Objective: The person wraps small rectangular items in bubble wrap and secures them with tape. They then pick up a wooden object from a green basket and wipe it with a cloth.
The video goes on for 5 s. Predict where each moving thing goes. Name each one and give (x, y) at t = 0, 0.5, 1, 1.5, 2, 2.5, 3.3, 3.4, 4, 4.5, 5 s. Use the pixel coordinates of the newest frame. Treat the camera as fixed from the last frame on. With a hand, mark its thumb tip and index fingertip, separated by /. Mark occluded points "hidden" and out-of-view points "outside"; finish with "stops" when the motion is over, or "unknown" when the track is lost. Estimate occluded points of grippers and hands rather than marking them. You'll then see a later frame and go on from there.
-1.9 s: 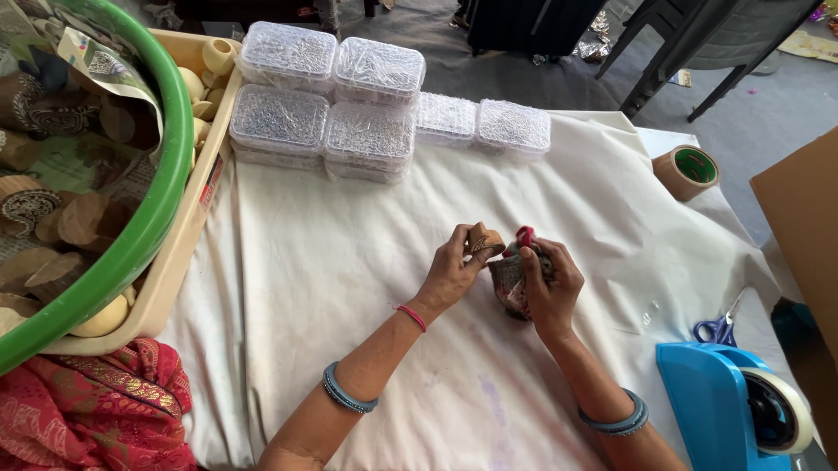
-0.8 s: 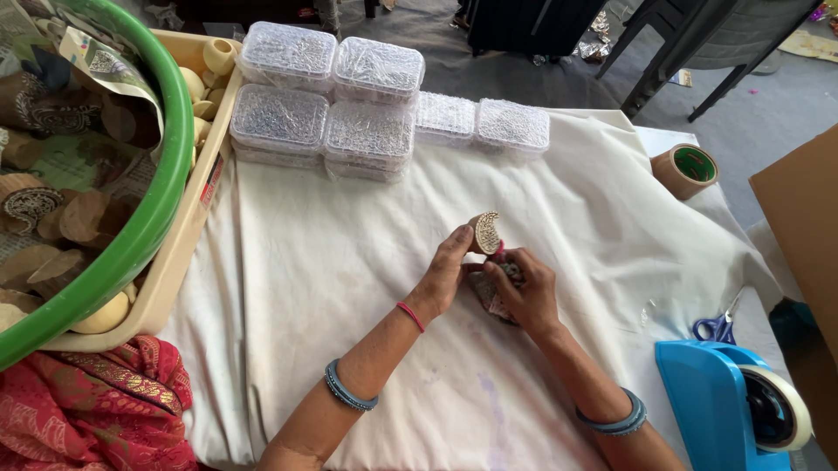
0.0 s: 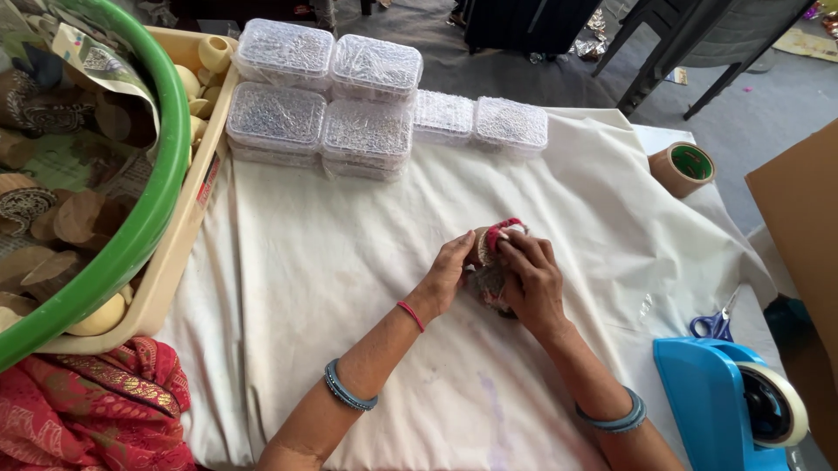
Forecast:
paisley-carved wooden printing block: (481, 245) (479, 245) (473, 237) (480, 239) (493, 245) (490, 246) (492, 254) (495, 256) (502, 245) stops
grey and pink patterned wiping cloth: (494, 268) (497, 271) (492, 279) (503, 266) (507, 280) (506, 259) (513, 289) (518, 287) (506, 292) (505, 295) (521, 293)
left hand: (469, 230)/(495, 233) (466, 230)/(489, 233) (452, 228)/(475, 223) (463, 227)/(490, 234) (501, 257)/(496, 219) (488, 269)/(487, 229) (484, 239)/(499, 251) (486, 241)/(498, 253) (489, 247)/(497, 249) (496, 253)/(497, 249) (491, 259)/(498, 233)
right hand: (508, 268)/(497, 243) (508, 271)/(496, 246) (499, 275)/(488, 262) (482, 292)/(469, 267) (516, 254)/(516, 232) (494, 280)/(485, 258) (509, 258)/(513, 249) (518, 252)/(522, 244) (490, 270)/(516, 235) (496, 272)/(510, 250) (518, 262)/(509, 251)

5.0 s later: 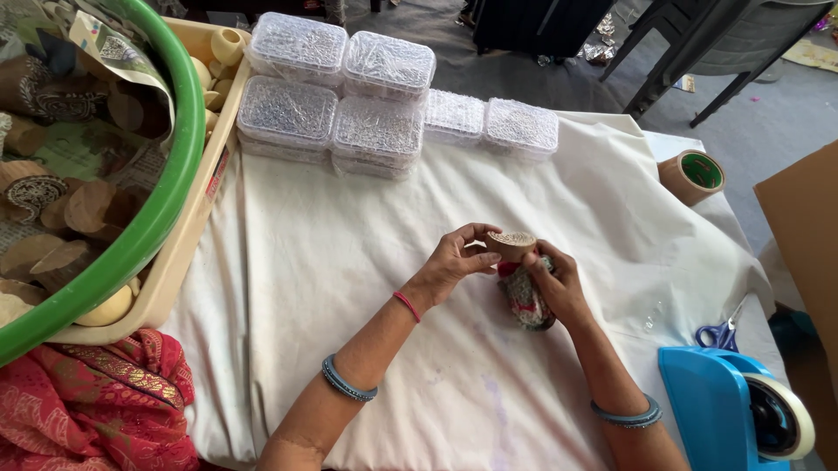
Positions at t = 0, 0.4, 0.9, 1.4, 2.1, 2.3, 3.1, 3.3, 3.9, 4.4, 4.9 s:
paisley-carved wooden printing block: (511, 245) (503, 240) (502, 241) (497, 247) (495, 252) (489, 243) (483, 250) (485, 245) (493, 244) (489, 246) (496, 243)
grey and pink patterned wiping cloth: (525, 290) (517, 284) (516, 285) (508, 285) (509, 286) (504, 284) (514, 288) (520, 288) (522, 284) (503, 288) (507, 284)
left hand: (496, 256)/(503, 230) (511, 267)/(494, 259) (504, 263)/(490, 258) (491, 270)/(490, 260) (485, 271)/(488, 263) (482, 264)/(488, 259) (487, 273)/(486, 228) (493, 267)/(488, 221) (510, 269)/(496, 237) (505, 260)/(495, 239) (486, 230)/(504, 246)
right hand: (523, 260)/(514, 248) (524, 253)/(525, 233) (528, 255)/(525, 236) (515, 254)/(512, 236) (517, 253)/(511, 234) (509, 267)/(497, 249) (505, 269)/(507, 249) (512, 261)/(518, 247) (527, 247)/(537, 241) (515, 268)/(505, 239) (516, 254)/(521, 230)

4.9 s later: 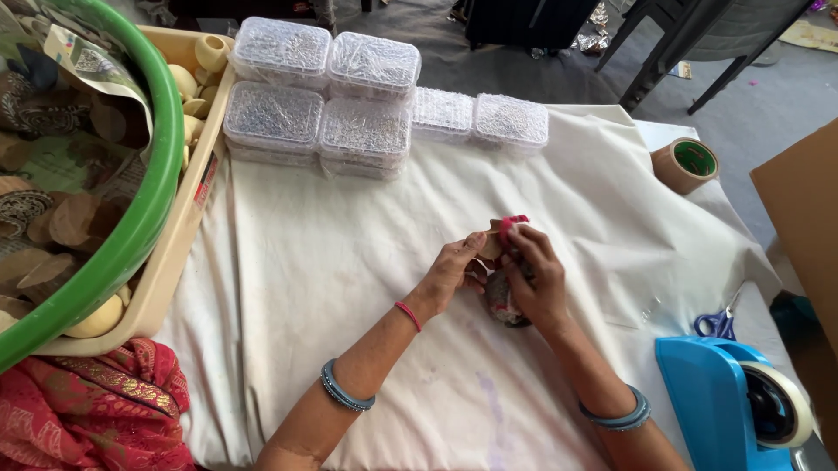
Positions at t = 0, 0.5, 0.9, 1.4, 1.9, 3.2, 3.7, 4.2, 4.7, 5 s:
paisley-carved wooden printing block: (490, 243) (482, 227) (497, 249) (479, 244) (475, 253) (490, 230) (489, 248) (498, 252) (470, 246) (476, 253)
grey and pink patterned wiping cloth: (501, 285) (488, 284) (519, 287) (496, 279) (486, 286) (493, 285) (508, 291) (516, 291) (513, 305) (533, 286)
left hand: (479, 232)/(498, 247) (477, 230)/(487, 231) (498, 260)/(489, 216) (463, 228)/(491, 230) (468, 225)/(501, 252) (492, 242)/(492, 251) (490, 244)/(494, 230) (502, 273)/(503, 229) (478, 259)/(459, 235) (482, 268)/(464, 241)
right hand: (510, 255)/(513, 230) (492, 287)/(479, 263) (527, 245)/(517, 226) (508, 261)/(504, 242) (480, 282)/(477, 248) (498, 258)/(501, 236) (508, 255)/(504, 242) (521, 247)/(520, 244) (509, 345)/(499, 269) (539, 310)/(526, 267)

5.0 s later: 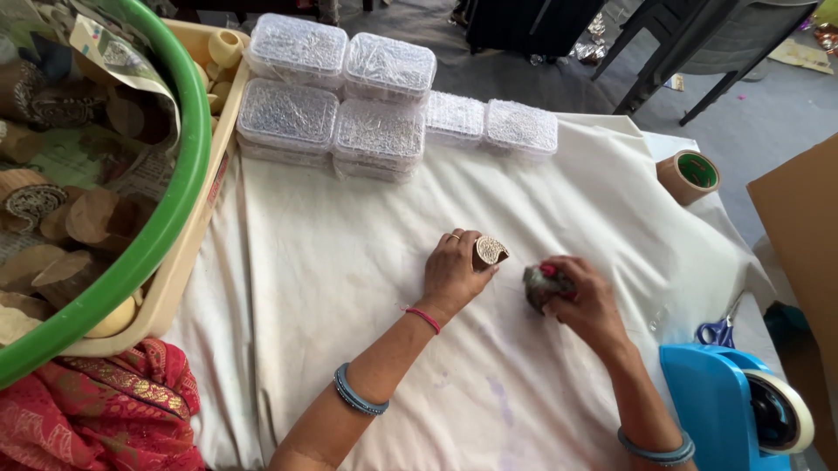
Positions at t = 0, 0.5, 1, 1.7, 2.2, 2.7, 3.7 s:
paisley-carved wooden printing block: (488, 251) (490, 262) (485, 263) (502, 258) (498, 234) (503, 258) (511, 269)
grey and pink patterned wiping cloth: (546, 284) (506, 246) (501, 249) (547, 242) (563, 243) (675, 247) (644, 246)
left hand: (494, 266)/(476, 238) (493, 281)/(493, 248) (499, 285)/(485, 255) (507, 282)/(502, 244) (507, 263)/(498, 226) (507, 278)/(496, 247) (513, 300)/(489, 259)
right hand: (551, 308)/(539, 266) (503, 270)/(506, 233) (511, 259)/(511, 238) (544, 244)/(554, 227) (547, 255)/(558, 227) (664, 257)/(678, 239) (557, 248)/(570, 227)

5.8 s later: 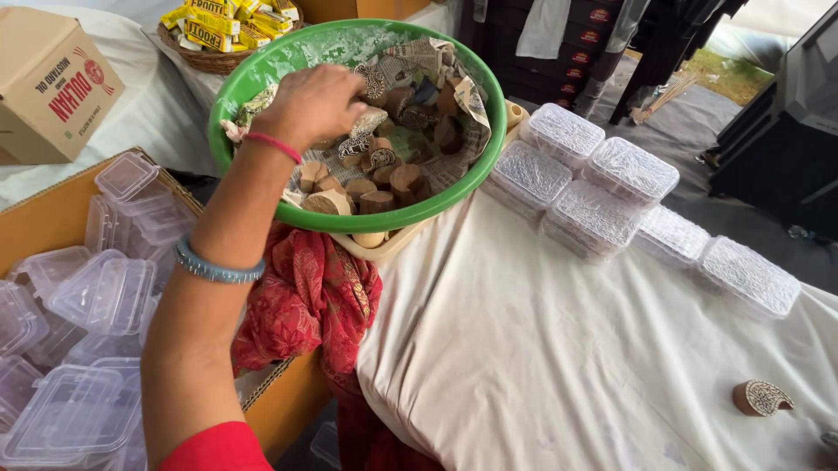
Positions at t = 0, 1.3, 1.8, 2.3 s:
grey and pink patterned wiping cloth: (830, 442) (830, 442) outside outside
small brown wooden block: hidden hidden (449, 114) (679, 366)
left hand: (361, 111)/(345, 101) (322, 91)/(330, 90) (433, 115)/(452, 88) (648, 354)/(694, 364)

